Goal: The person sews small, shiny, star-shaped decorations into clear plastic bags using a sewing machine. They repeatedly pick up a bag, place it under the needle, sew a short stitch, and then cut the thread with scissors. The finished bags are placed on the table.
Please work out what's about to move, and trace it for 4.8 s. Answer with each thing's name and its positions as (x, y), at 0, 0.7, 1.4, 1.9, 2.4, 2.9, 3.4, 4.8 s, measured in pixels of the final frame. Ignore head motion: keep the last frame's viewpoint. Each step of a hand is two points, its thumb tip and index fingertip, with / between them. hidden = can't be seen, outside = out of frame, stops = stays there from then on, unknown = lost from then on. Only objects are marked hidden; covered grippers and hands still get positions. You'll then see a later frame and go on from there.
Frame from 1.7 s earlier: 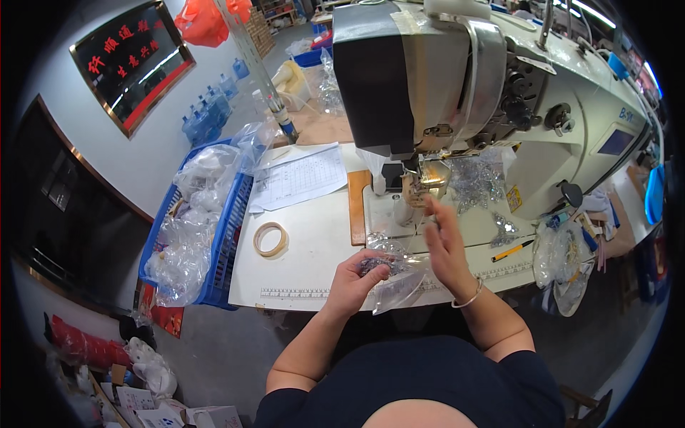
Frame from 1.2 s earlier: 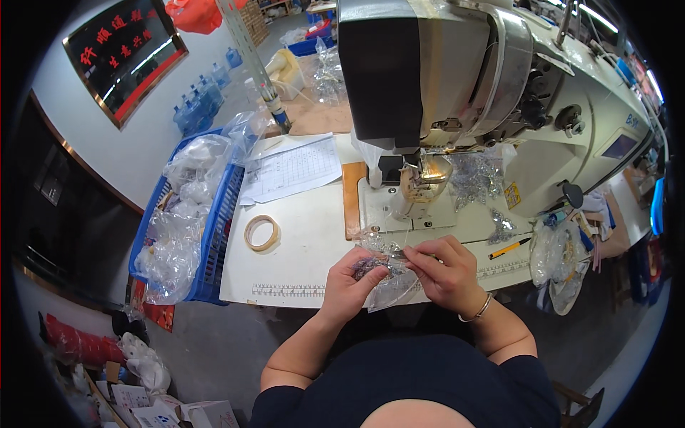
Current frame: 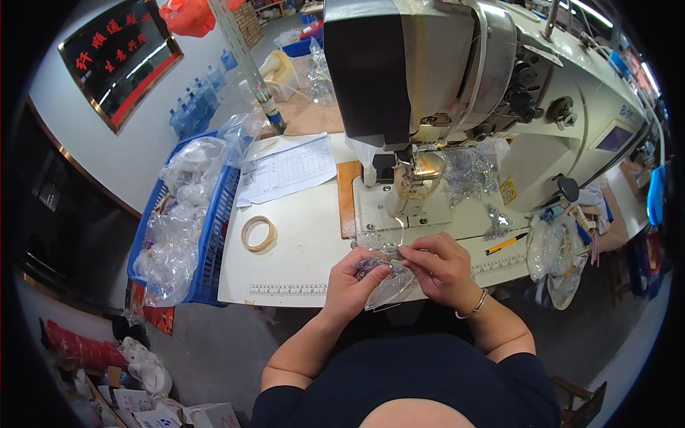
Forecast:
silver rhinestone bow on clear plastic piece: (378, 260) (378, 263) (378, 264) (378, 263) (366, 272) (364, 271) (359, 263) (356, 259)
thread snips with blue and yellow handle: (400, 256) (397, 256) (395, 258) (395, 257) (415, 280) (408, 264) (401, 250) (422, 243)
left hand: (387, 270)/(386, 263) (386, 272)/(386, 265) (387, 269)/(387, 264) (386, 269)/(387, 265) (371, 278)/(369, 270) (367, 285)/(356, 285) (359, 286)/(297, 255) (340, 271)/(340, 242)
right hand: (409, 263)/(406, 249) (401, 263)/(401, 253) (401, 263)/(399, 252) (402, 264)/(402, 252) (391, 287)/(388, 280) (384, 286)/(366, 279) (372, 267)/(376, 261) (396, 236)/(408, 211)

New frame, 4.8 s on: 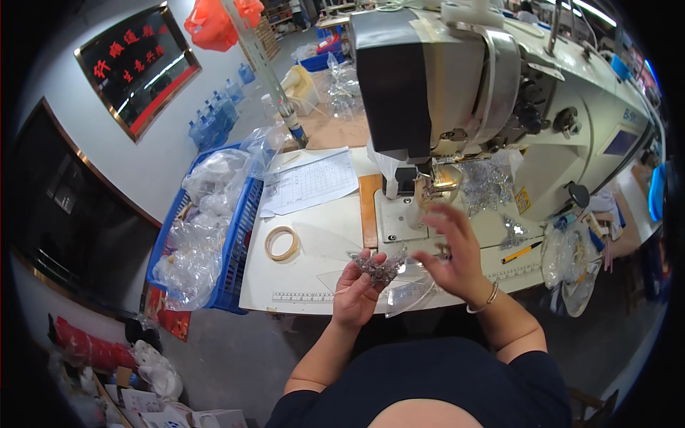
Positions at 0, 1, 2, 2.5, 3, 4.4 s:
silver rhinestone bow on clear plastic piece: (380, 266) (383, 270) (386, 268) (380, 263) (385, 272) (414, 258)
thread snips with blue and yellow handle: (443, 250) (433, 258) (438, 251) (430, 275) (423, 255) (455, 246)
left hand: (364, 278)/(365, 250) (379, 282)/(365, 257) (345, 277)/(369, 255) (374, 268)/(361, 246) (384, 281)/(382, 253) (407, 249)/(414, 212)
right hand: (419, 244)/(431, 220) (404, 267)/(407, 258) (409, 260)/(415, 254) (410, 273)/(407, 271) (405, 264)/(412, 260) (433, 253)/(434, 254)

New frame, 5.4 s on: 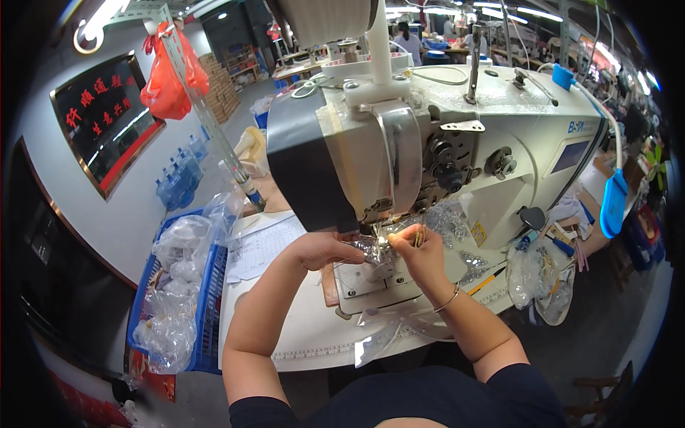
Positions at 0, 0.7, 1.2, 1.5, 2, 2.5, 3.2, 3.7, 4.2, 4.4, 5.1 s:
silver rhinestone bow on clear plastic piece: (377, 250) (377, 250) (377, 248) (377, 249) (376, 245) (387, 293) (388, 323) (383, 330) (373, 326) (370, 327) (366, 326)
thread snips with blue and yellow handle: (418, 236) (412, 234) (411, 233) (409, 232) (410, 231) (431, 277) (407, 316) (400, 325) (463, 293) (436, 327) (408, 320)
left hand: (364, 254)/(369, 235) (356, 233)/(367, 191) (359, 238)/(366, 195) (360, 219)/(362, 184) (359, 231)/(363, 202) (374, 315)/(384, 287) (385, 338)/(387, 315) (392, 350)/(386, 328) (367, 335)/(369, 333) (356, 330)/(361, 331) (359, 341)/(361, 341)
right hand: (391, 236)/(397, 241) (389, 230)/(395, 234) (388, 233)/(393, 236) (389, 230)/(394, 235) (390, 226)/(396, 231) (408, 277)/(411, 273) (409, 324)/(408, 308) (406, 333)/(402, 319) (464, 293)/(463, 276) (418, 331)/(415, 317) (401, 331)/(389, 328)

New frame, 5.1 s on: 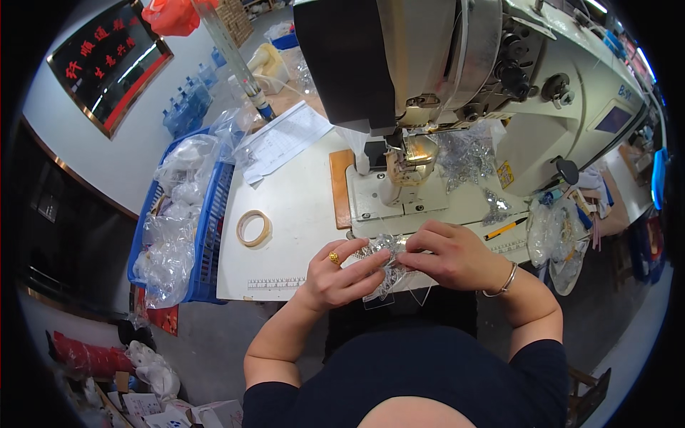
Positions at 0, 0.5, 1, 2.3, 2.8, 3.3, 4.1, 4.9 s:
silver rhinestone bow on clear plastic piece: (383, 255) (379, 253) (359, 246) (232, 190) (277, 181) (300, 212) hidden (263, 174)
thread snips with blue and yellow handle: (432, 253) (411, 244) (433, 238) (485, 239) (487, 237) (454, 237) (486, 240) (491, 244)
left hand: (374, 271)/(376, 271) (368, 266)/(373, 264) (357, 246)/(351, 231) (231, 187)/(227, 178) (277, 191)/(274, 160) (305, 218)/(303, 184) (246, 176)/(236, 153) (410, 250)/(409, 244)
right hand: (422, 266)/(409, 259) (419, 258)/(412, 243) (413, 251)/(415, 210) (485, 244)/(492, 228) (483, 240)/(489, 225) (444, 240)/(447, 220) (481, 245)/(485, 229) (437, 249)/(438, 222)

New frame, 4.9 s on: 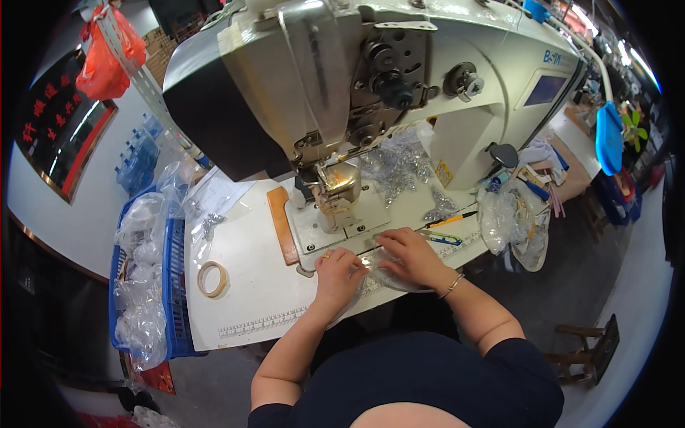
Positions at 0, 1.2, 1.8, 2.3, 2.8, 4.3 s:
silver rhinestone bow: (441, 207) (400, 228) (337, 267) (329, 269) (327, 276) (334, 276)
clear plastic piece: (371, 267) (354, 291) (345, 282) (331, 281) (326, 283) (334, 283)
left hand: (362, 270)/(359, 266) (330, 292)/(333, 271) (333, 280)/(330, 271) (322, 292)/(317, 281) (317, 283)/(312, 273) (326, 278)/(318, 269)
right hand: (387, 264)/(381, 239) (410, 218)/(408, 208) (351, 267)/(345, 262) (337, 272)/(338, 271) (333, 280)/(333, 279) (342, 274)/(340, 273)

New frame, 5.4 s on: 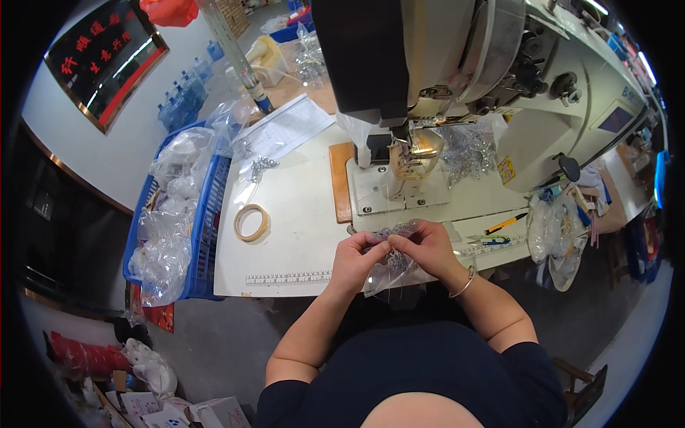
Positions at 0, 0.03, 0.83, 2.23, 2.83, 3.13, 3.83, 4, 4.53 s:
silver rhinestone bow: (395, 245) (395, 244) (381, 238) (365, 247) (365, 232) (362, 228) (366, 238) stops
clear plastic piece: (391, 254) (391, 253) (381, 251) (376, 254) (351, 236) (339, 224) (347, 228) stops
left hand: (388, 244)/(387, 242) (388, 244)/(387, 243) (374, 239)/(374, 238) (356, 260)/(360, 260) (359, 245)/(364, 212) (366, 237)/(360, 210) (343, 236)/(361, 212) (344, 236)/(363, 213) (346, 237)/(366, 215)
right hand: (394, 240)/(392, 234) (393, 239)/(392, 234) (393, 261)/(393, 260) (385, 279)/(365, 250) (381, 239)/(373, 235) (412, 227)/(436, 196) (387, 237)/(388, 229) stops

